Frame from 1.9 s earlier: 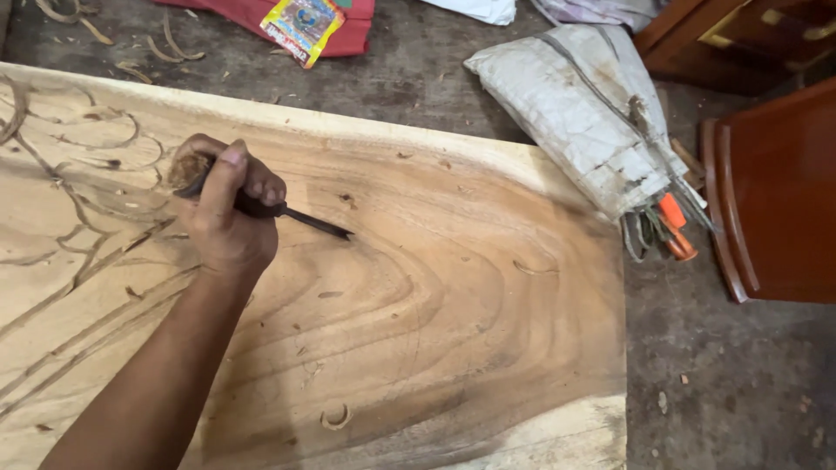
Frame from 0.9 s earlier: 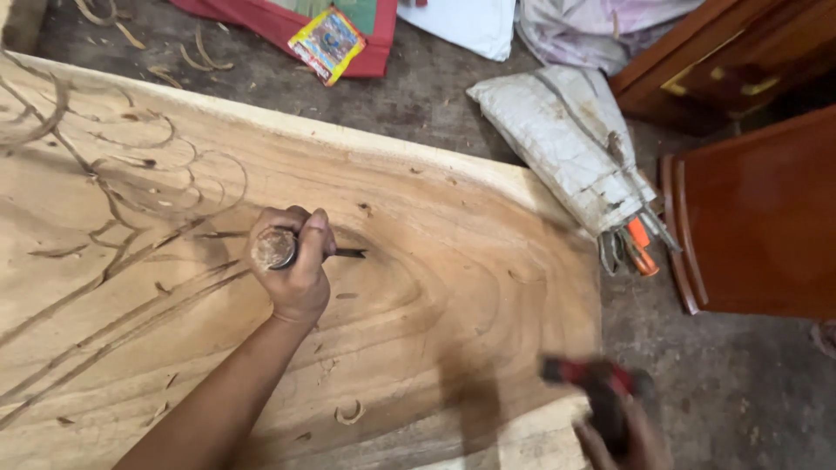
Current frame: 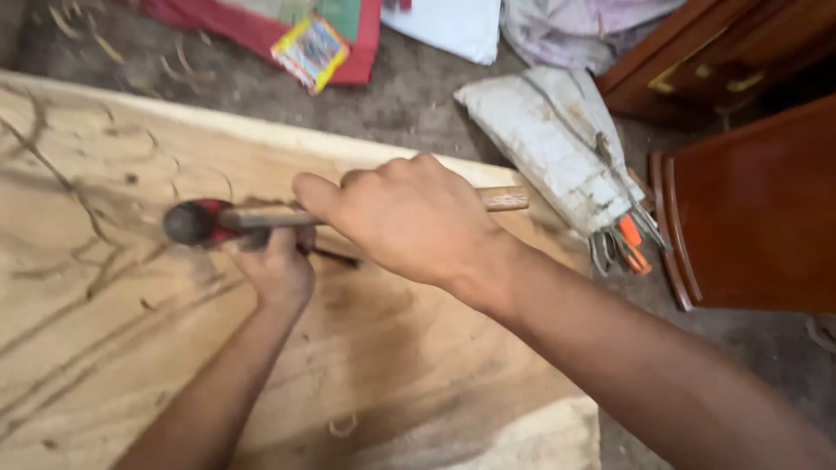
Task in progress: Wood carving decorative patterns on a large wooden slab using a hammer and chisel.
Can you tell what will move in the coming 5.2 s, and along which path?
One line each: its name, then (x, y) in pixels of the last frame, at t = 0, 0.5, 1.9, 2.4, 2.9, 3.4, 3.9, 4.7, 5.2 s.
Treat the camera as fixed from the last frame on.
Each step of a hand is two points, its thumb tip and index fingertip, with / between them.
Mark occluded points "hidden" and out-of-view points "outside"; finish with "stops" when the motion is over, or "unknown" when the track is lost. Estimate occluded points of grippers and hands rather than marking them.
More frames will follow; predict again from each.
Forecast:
wood carving chisel: (303, 248) (301, 242) (319, 232) (326, 224) (341, 227) (345, 223) (351, 226) (357, 230) (373, 232)
red and black ball-peen hammer with wooden handle: (287, 215) (307, 178) (333, 146) (329, 129) (356, 117) (362, 87) (376, 84) (395, 169) (419, 172)
left hand: (288, 215)/(279, 214) (288, 197)/(279, 201) (308, 181)/(304, 199) (324, 171)/(310, 186) (344, 173)/(333, 188) (347, 173)/(339, 183) (358, 172)/(346, 185) (362, 182)/(358, 181) (384, 183)/(376, 170)
right hand: (319, 220)/(306, 188) (351, 170)/(326, 147) (370, 135)/(339, 118) (387, 130)/(343, 82) (414, 128)/(390, 92) (411, 116)/(405, 83) (411, 126)/(400, 90) (439, 166)/(418, 144) (462, 175)/(441, 152)

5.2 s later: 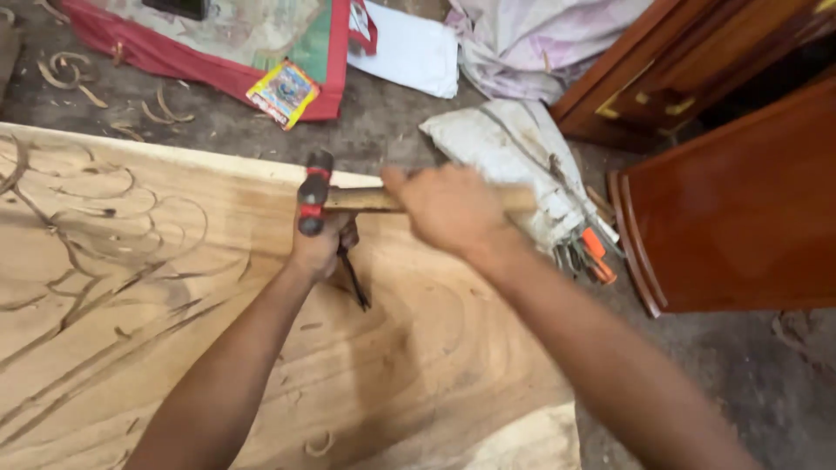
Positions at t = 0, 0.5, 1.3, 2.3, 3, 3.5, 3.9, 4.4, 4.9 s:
wood carving chisel: (344, 258) (349, 259) (357, 258) (366, 266) (366, 274) (368, 278) (372, 280) (379, 288) (383, 295)
red and black ball-peen hammer with wooden handle: (381, 200) (393, 203) (494, 121) (492, 148) (426, 205) (446, 209) (429, 234) (437, 242) (445, 250)
left hand: (353, 213)/(344, 202) (361, 215)/(349, 206) (373, 211)/(361, 217) (390, 221)/(375, 228) (393, 226)/(380, 232) (396, 233)/(385, 235) (401, 237)/(393, 241) (412, 247)/(401, 244) (419, 252)/(405, 254)
right hand: (420, 201)/(400, 182) (434, 212)/(415, 188) (426, 150)/(433, 147) (452, 173)/(453, 168) (467, 217)/(456, 198) (478, 226)/(472, 202) (468, 229)/(461, 220) (478, 242)/(470, 227) (479, 253)/(478, 242)

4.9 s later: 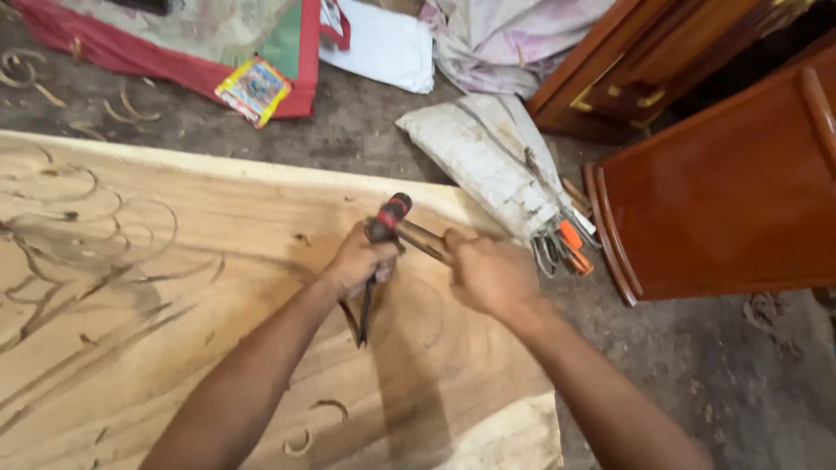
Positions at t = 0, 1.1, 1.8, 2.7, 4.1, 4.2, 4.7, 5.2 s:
wood carving chisel: (370, 290) (376, 290) (381, 299) (385, 306) (385, 320) (387, 320) (386, 323) (388, 329)
red and black ball-peen hammer with wooden handle: (431, 244) (451, 230) (633, 179) (557, 210) (512, 270) (600, 240) (611, 262) (636, 268)
left hand: (405, 246)/(392, 249) (414, 259)/(400, 256) (420, 270)/(402, 270) (424, 280)/(404, 280) (431, 302)/(413, 297) (431, 301)/(414, 297) (431, 309)/(415, 304) (433, 311)/(416, 307)
right hand: (466, 246)/(465, 235) (478, 249)/(474, 232) (531, 206)/(546, 206) (531, 242)/(538, 233) (513, 299)/(515, 277) (540, 273)/(546, 261) (547, 290)/(552, 278) (552, 283)/(562, 278)

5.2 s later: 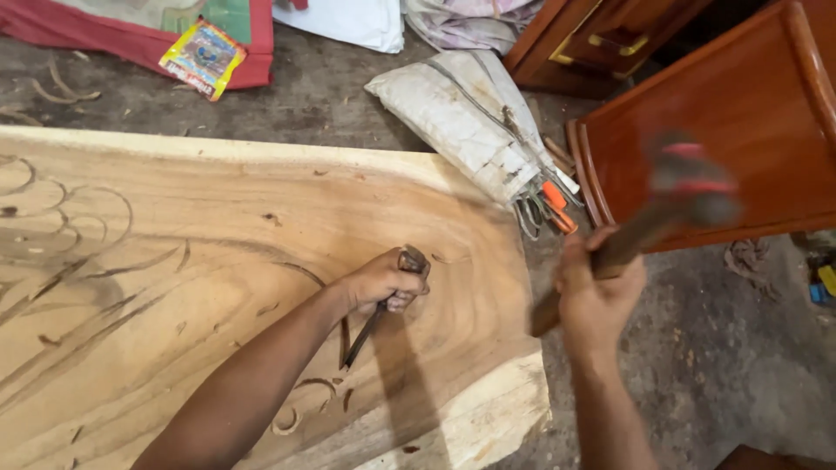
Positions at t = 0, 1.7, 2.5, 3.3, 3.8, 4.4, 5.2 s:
wood carving chisel: (380, 309) (379, 331) (380, 334) (329, 324) (258, 305) (394, 266) (394, 257)
red and black ball-peen hammer with wooden handle: (634, 235) (468, 314) (482, 314) (449, 366) (441, 387) (432, 389) (424, 392)
left hand: (425, 288)/(407, 285) (425, 317)/(418, 311) (425, 325)/(414, 318) (349, 323)/(335, 316) (295, 276)/(283, 273) (408, 296)/(393, 280) (404, 292)/(389, 272)
right hand: (547, 254)/(557, 248) (497, 328)/(494, 309) (485, 329)/(486, 327) (438, 389)/(452, 379) (311, 431)/(317, 394) (418, 418)/(445, 394) (405, 415)/(431, 404)

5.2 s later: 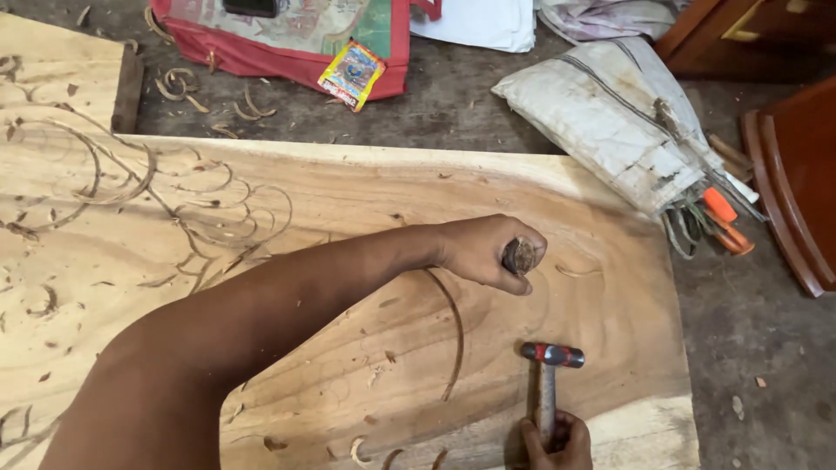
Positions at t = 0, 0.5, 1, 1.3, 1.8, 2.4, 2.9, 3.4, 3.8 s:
wood carving chisel: (513, 257) (541, 272) (527, 313) (541, 302) (541, 296) (534, 293) (533, 281) (530, 270) (526, 256)
red and black ball-peen hammer with wooden handle: (546, 402) (552, 401) (554, 398) (592, 410) (616, 380) (582, 351) (558, 327) (573, 332) (548, 315)
left hand: (524, 295)/(507, 273) (549, 312)/(533, 291) (529, 352)/(520, 331) (538, 339)/(528, 325) (535, 322)/(531, 313) (525, 318)/(521, 308) (527, 304)/(522, 293) (526, 290)/(519, 280) (525, 277)/(518, 271)
right hand: (525, 424)/(554, 417) (531, 422)/(558, 417) (535, 420)/(561, 415) (560, 428)/(578, 415) (573, 366)/(589, 368) (550, 358)/(596, 359) (567, 342)/(585, 337) (567, 345)/(574, 339) (562, 329)/(574, 328)

